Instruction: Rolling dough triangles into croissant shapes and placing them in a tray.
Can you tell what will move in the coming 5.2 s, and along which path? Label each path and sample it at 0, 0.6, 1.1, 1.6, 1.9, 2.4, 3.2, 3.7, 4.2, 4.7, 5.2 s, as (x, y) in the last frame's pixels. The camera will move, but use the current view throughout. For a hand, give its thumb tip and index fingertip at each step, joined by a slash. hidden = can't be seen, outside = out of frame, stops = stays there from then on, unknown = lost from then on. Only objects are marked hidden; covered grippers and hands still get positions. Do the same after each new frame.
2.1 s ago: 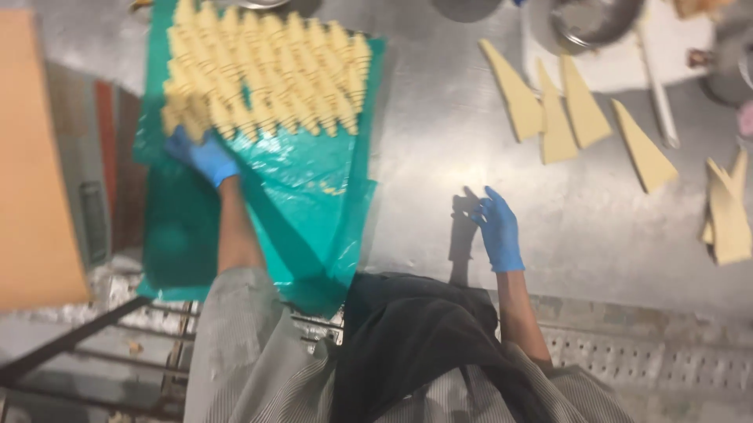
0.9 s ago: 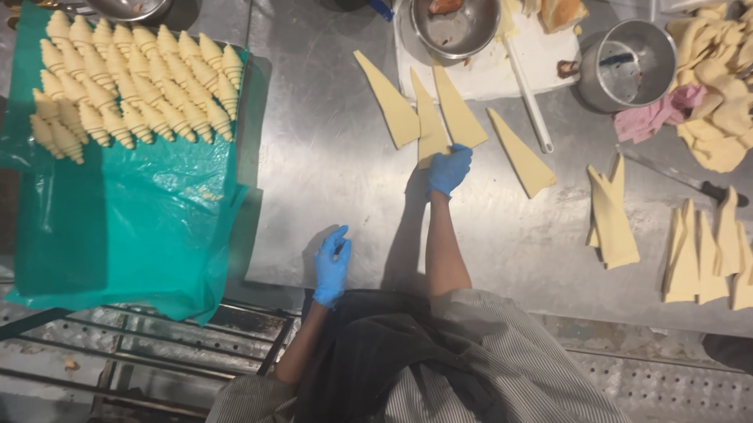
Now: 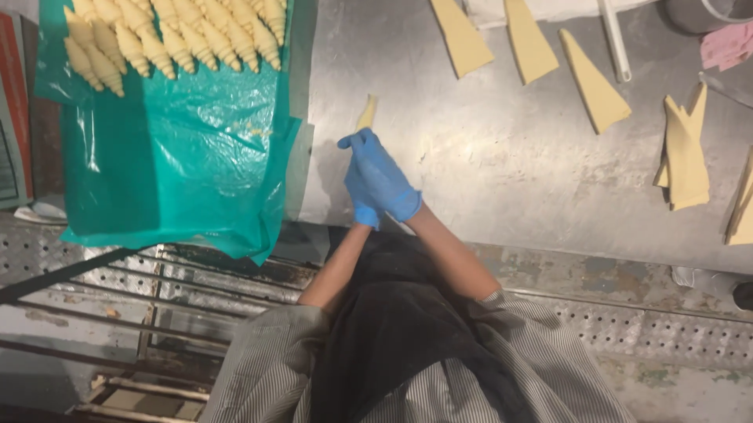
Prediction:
dough triangle for a croissant: (367, 122) (362, 162) (365, 157) (365, 152) (367, 127) (368, 112) (376, 131) (377, 141) (373, 128) (372, 110) (367, 105)
left hand: (379, 157)/(362, 139) (342, 189)/(351, 175) (398, 231)/(388, 209) (395, 224)/(378, 183) (397, 225)/(381, 183) (398, 225)/(382, 181) (389, 225)/(360, 180) (389, 245)/(376, 197) (386, 229)/(374, 179) (393, 212)/(374, 153) (395, 201)/(371, 150)
right hand: (358, 173)/(348, 148) (366, 124)/(354, 123) (359, 132)/(353, 134) (354, 107)/(348, 110) (354, 43)/(349, 52) outside (385, 221)/(399, 187) (379, 229)/(384, 195) (375, 211)/(381, 176) (377, 182)/(380, 150) (374, 180)/(377, 146)

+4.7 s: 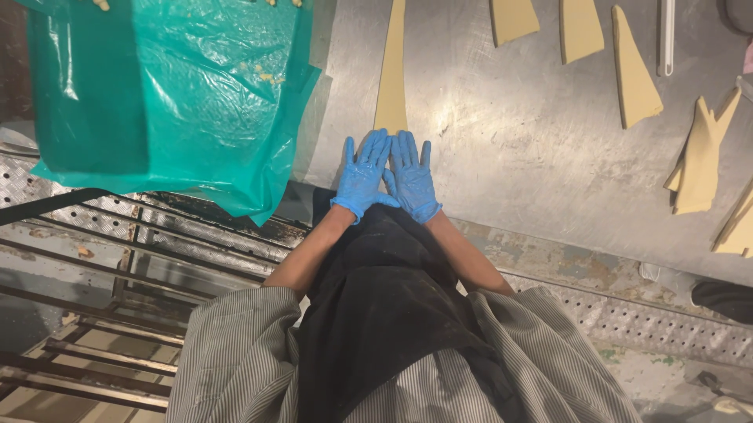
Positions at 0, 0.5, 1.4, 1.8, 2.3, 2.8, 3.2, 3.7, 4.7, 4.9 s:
dough triangle for a croissant: (392, 88) (387, 82) (385, 82) (386, 82) (384, 85) (384, 84) (385, 85) (385, 81) (395, 103) (404, 125)
left hand: (396, 206)/(387, 138) (400, 193)/(384, 134) (400, 189)/(383, 132) (385, 155)/(382, 123) (381, 140)/(383, 129) (381, 136)/(384, 118) (381, 132)/(382, 119) (379, 124)/(382, 110) (386, 106)/(391, 93) (386, 127)/(396, 117)
right hand: (384, 171)/(394, 138) (382, 169)/(391, 132) (383, 166)/(389, 130) (390, 142)/(390, 130) (387, 139)/(386, 126) (386, 136)/(385, 121) (384, 134)/(387, 112) (386, 125)/(387, 107) (389, 115)/(410, 35) (403, 129)/(396, 65)

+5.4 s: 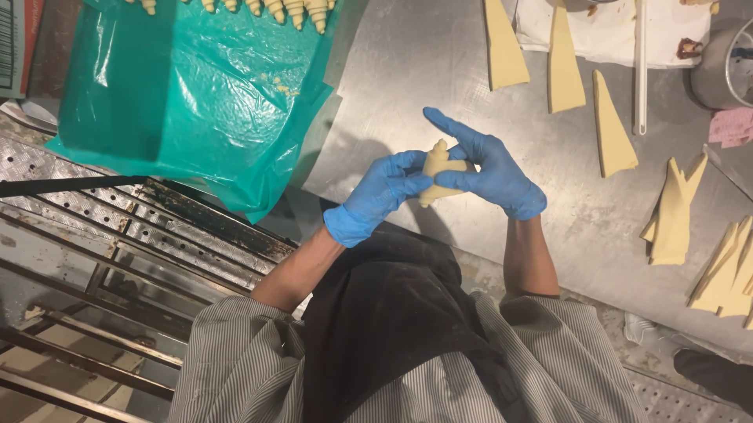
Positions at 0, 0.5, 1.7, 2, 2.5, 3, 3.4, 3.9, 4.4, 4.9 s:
dough triangle for a croissant: (438, 172) (444, 189) (462, 199) (461, 197) (465, 194) (467, 196) (466, 199) (469, 198) stops
left hand: (423, 178)/(435, 161) (430, 191)/(440, 168) (438, 199)/(452, 179) (441, 200)/(453, 174) (443, 197)/(453, 173) (444, 200)/(455, 173) (449, 207)/(461, 178) (446, 204)/(461, 178) (450, 202)/(461, 174) (454, 205)/(465, 173)
right hand: (436, 182)/(435, 110) (447, 203)/(442, 130) (461, 210)/(464, 137) (460, 208)/(463, 136) (466, 205)/(472, 132) (469, 207)/(472, 135) (466, 209)/(473, 135) (468, 206)/(478, 134) (472, 204)/(481, 136) (473, 198)/(484, 132)

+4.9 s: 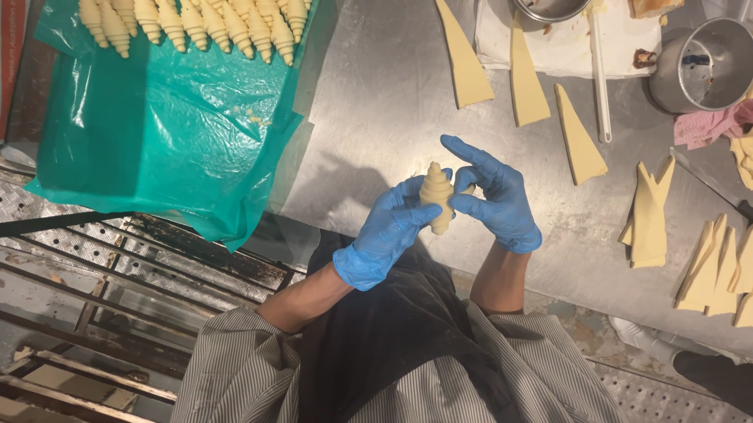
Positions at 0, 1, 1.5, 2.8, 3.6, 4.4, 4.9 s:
dough triangle for a croissant: (437, 196) (438, 185) (419, 164) (148, 21) (158, 62) stops
dough triangle for a croissant: (467, 66) (467, 66) (467, 66) (467, 66) (487, 62) (383, 173) (361, 177)
dough triangle for a croissant: hidden hidden hidden hidden (473, 66) (384, 170) (392, 161)
left hand: (432, 213)/(440, 182) (429, 201)/(432, 172) (414, 178)/(416, 148) (164, 32)/(127, 11) (431, 184)/(429, 157) (370, 172)/(383, 173) (349, 178)/(358, 168)
right hand: (448, 205)/(452, 143) (448, 190)/(457, 132) (428, 159)/(440, 109) (433, 137)/(428, 139) (493, 83)/(513, 70) (374, 189)/(392, 153) (409, 160)/(405, 155)

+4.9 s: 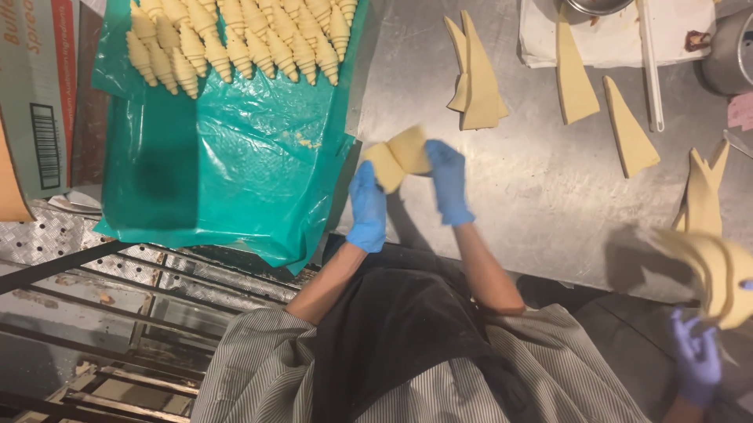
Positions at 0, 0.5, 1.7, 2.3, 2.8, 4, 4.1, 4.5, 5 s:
dough triangle for a croissant: (382, 166) (367, 184) (370, 191) (377, 163) (378, 136) (385, 158) (385, 158) (385, 160) (382, 164)
dough triangle for a croissant: (412, 149) hidden hidden (393, 65) stops
left hand: (370, 167)/(379, 157) (349, 183)/(349, 176) (392, 249)/(379, 234) (409, 249)/(392, 207) (411, 249)/(396, 207) (395, 241)/(368, 195) (395, 243)/(366, 198) (397, 258)/(384, 211) (397, 256)/(384, 208)
right hand: (431, 145)/(426, 140) (450, 2)/(457, 4) (367, 160)/(357, 163) (370, 97)/(362, 102) (366, 14)/(368, 27) (393, 227)/(406, 194) (395, 228)/(408, 196) (392, 242)/(395, 208) (384, 239)/(390, 204)

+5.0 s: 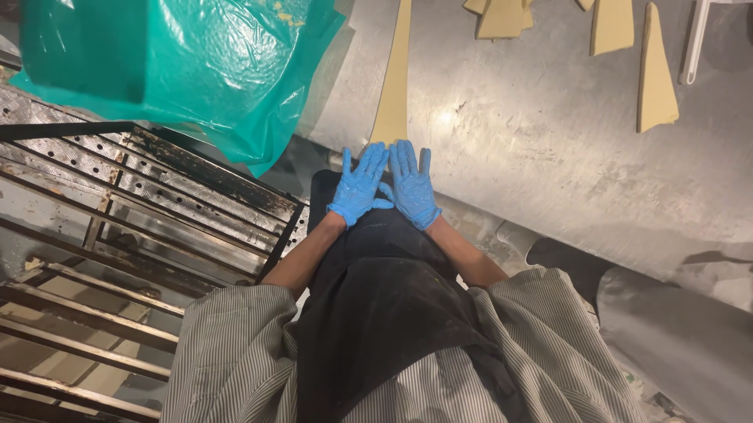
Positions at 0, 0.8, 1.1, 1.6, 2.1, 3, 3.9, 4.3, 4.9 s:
dough triangle for a croissant: (393, 96) (395, 93) (394, 90) (394, 87) (394, 84) (391, 90) (393, 92) (396, 95) (414, 146)
left hand: (391, 207)/(386, 151) (388, 205)/(387, 149) (388, 204)/(387, 147) (391, 199)/(388, 140) (395, 195)/(391, 136) (383, 148)/(387, 132) (382, 145)/(388, 131) (389, 140)/(410, 110) (397, 145)/(413, 128)
right hand: (380, 186)/(393, 147) (379, 190)/(392, 150) (378, 186)/(393, 146) (381, 179)/(394, 141) (387, 168)/(395, 135) (390, 151)/(391, 136) (390, 145)/(395, 129) (396, 142)/(404, 118) (410, 159)/(407, 97)

